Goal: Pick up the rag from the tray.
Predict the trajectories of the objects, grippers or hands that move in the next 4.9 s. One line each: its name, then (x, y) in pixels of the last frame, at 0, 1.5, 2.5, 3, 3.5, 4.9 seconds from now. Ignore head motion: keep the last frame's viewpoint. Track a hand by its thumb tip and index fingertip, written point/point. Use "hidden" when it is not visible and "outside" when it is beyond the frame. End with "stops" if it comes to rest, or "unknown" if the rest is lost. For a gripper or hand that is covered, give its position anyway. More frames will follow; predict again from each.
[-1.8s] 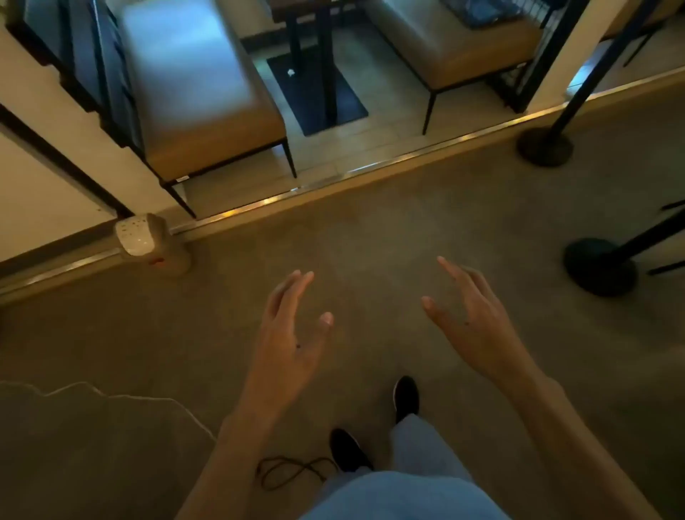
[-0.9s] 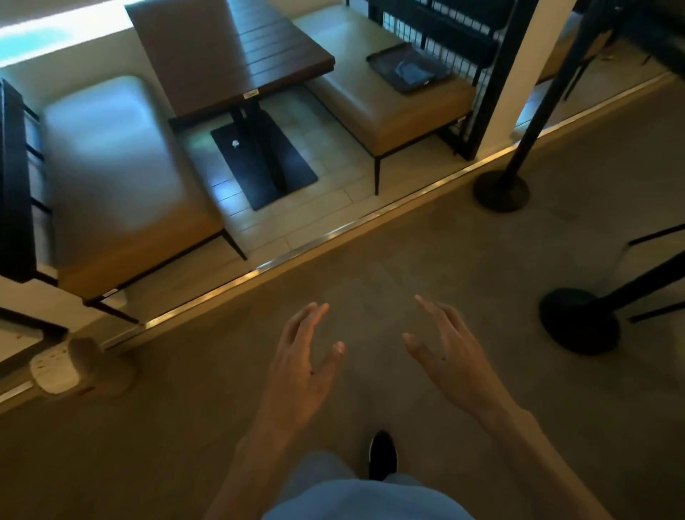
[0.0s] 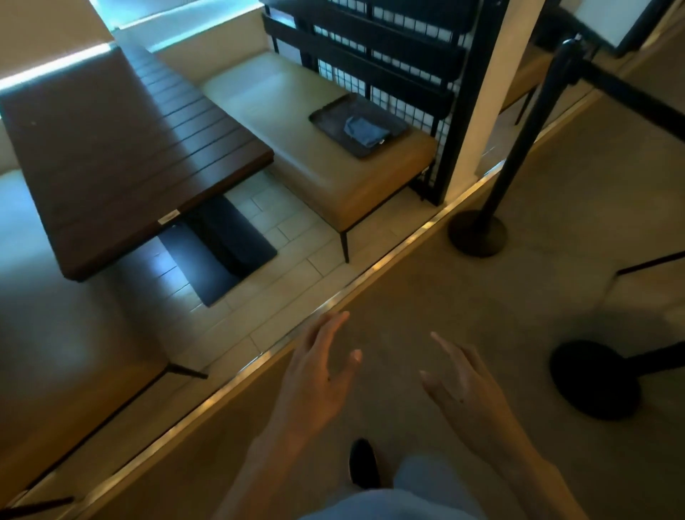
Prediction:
blue rag: (365, 131) (365, 131) (365, 131) (365, 131) (365, 129) (373, 76)
left hand: (360, 355)/(345, 312) (395, 98)/(383, 82) (391, 77)/(377, 70) (375, 88)/(364, 84) (355, 114)/(346, 113) (373, 71)/(370, 73)
right hand: (424, 372)/(434, 330) (418, 100)/(418, 88) (409, 66)/(405, 64) (386, 80)/(383, 80) (359, 105)/(358, 106) (381, 63)/(377, 62)

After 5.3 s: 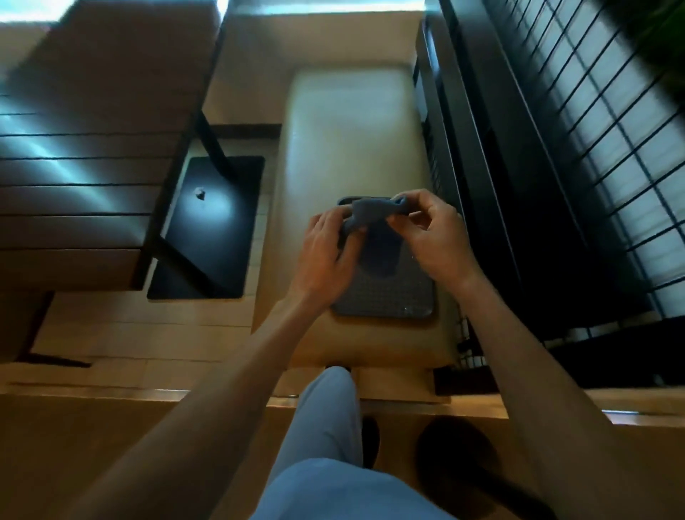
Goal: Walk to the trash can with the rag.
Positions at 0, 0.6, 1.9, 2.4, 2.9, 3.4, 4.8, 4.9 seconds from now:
blue rag: (377, 231) (214, 323) outside outside outside outside outside outside
left hand: (362, 227)/(361, 217) (172, 300)/(166, 286) outside outside outside outside outside outside
right hand: (389, 212)/(390, 202) (217, 273)/(217, 267) outside outside outside outside outside outside

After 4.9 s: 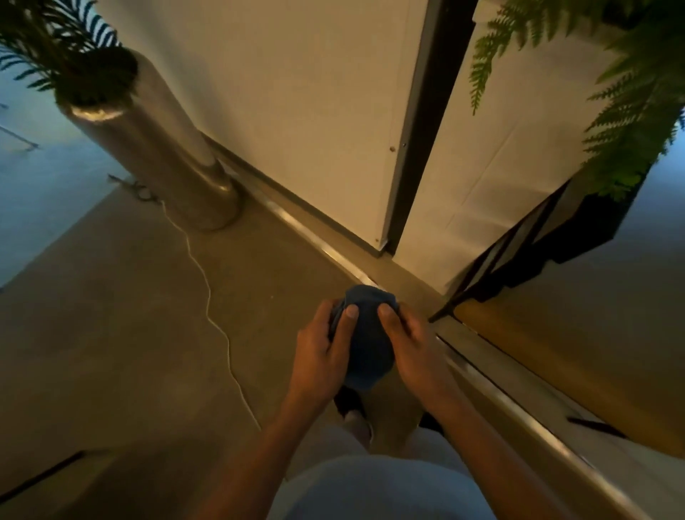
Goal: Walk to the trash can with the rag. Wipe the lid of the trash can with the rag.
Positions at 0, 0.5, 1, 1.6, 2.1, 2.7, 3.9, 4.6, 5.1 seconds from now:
blue rag: (367, 335) (372, 397) (352, 511) (271, 414) (289, 368) (326, 362) (338, 340) (349, 309) (352, 311)
left hand: (353, 308)/(357, 319) (366, 368)/(373, 363) (352, 473)/(360, 463) (272, 381)/(290, 376) (286, 341)/(297, 343) (326, 341)/(332, 343) (340, 336)/(340, 328) (349, 315)/(350, 307) (353, 317)/(354, 305)
right hand: (382, 306)/(368, 308) (396, 377)/(384, 369) (383, 488)/(370, 470) (302, 400)/(297, 390) (312, 360)/(309, 355) (344, 357)/(339, 354) (375, 340)/(376, 337) (399, 323)/(401, 316) (401, 316)/(396, 317)

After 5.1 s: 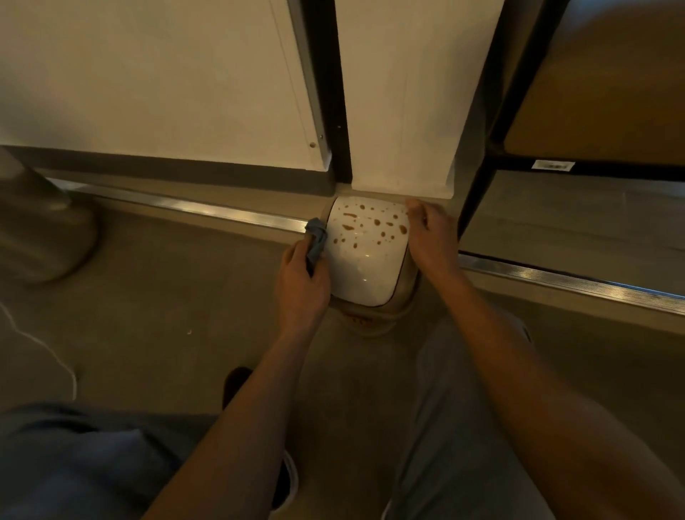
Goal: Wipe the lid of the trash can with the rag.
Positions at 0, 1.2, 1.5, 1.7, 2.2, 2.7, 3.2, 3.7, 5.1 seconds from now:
blue rag: (315, 244) (321, 215) (328, 204) (319, 231) (335, 202) (339, 199) (340, 201) (330, 201) (328, 221)
left hand: (321, 254)/(312, 234) (329, 199)/(332, 194) (332, 199)/(336, 198) (325, 242)/(328, 228) (339, 201)/(340, 195) (346, 194)/(350, 191) (345, 196)/(348, 190) (328, 200)/(336, 195) (331, 235)/(327, 212)
right hand: (413, 200)/(402, 218) (418, 209)/(402, 203) stops

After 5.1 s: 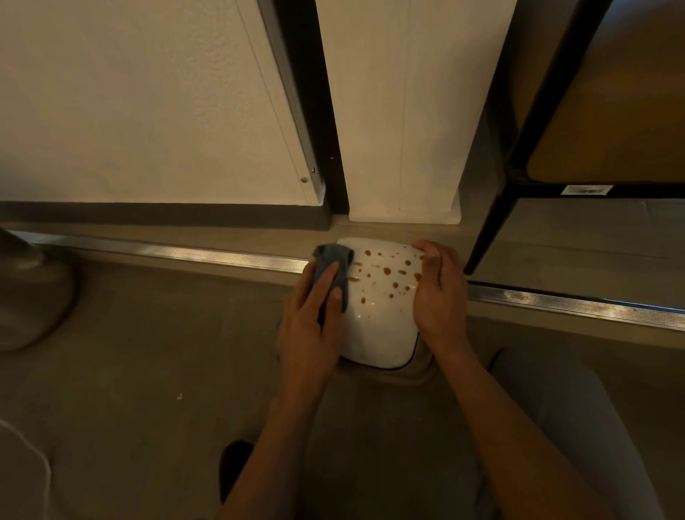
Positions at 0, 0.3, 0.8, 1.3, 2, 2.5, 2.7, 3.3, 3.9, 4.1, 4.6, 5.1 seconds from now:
blue rag: (332, 273) (331, 244) (329, 256) (335, 253) (335, 271) (336, 261) (331, 241) (358, 242) (355, 235) (358, 247) stops
left hand: (337, 291)/(329, 262) (336, 237)/(344, 237) (342, 253)/(333, 236) (348, 250)/(337, 234) (354, 293)/(340, 260) (344, 277)/(337, 249) (335, 239)/(339, 237) (361, 234)/(368, 230) (355, 227)/(360, 236) (362, 245)/(367, 234) (348, 251)/(357, 233) (352, 248)/(356, 232)

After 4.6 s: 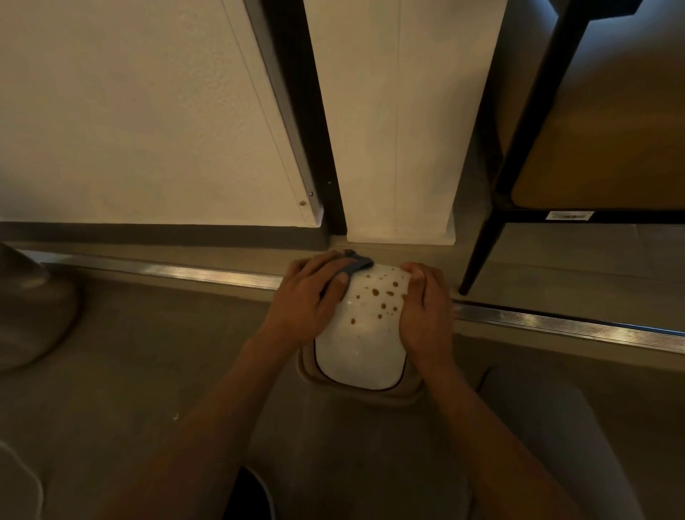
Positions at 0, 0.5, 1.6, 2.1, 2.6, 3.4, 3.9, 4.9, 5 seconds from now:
blue rag: (347, 267) (348, 267) (344, 278) (337, 281) (337, 279) (348, 273) (344, 269) (341, 265) (337, 259)
left hand: (342, 273)/(351, 255) (345, 270)/(350, 255) (350, 296)/(357, 276) (343, 301)/(349, 279) (343, 295)/(348, 271) (358, 278)/(366, 261) (350, 276)/(355, 257) (340, 263)/(343, 259) (352, 263)/(350, 261)

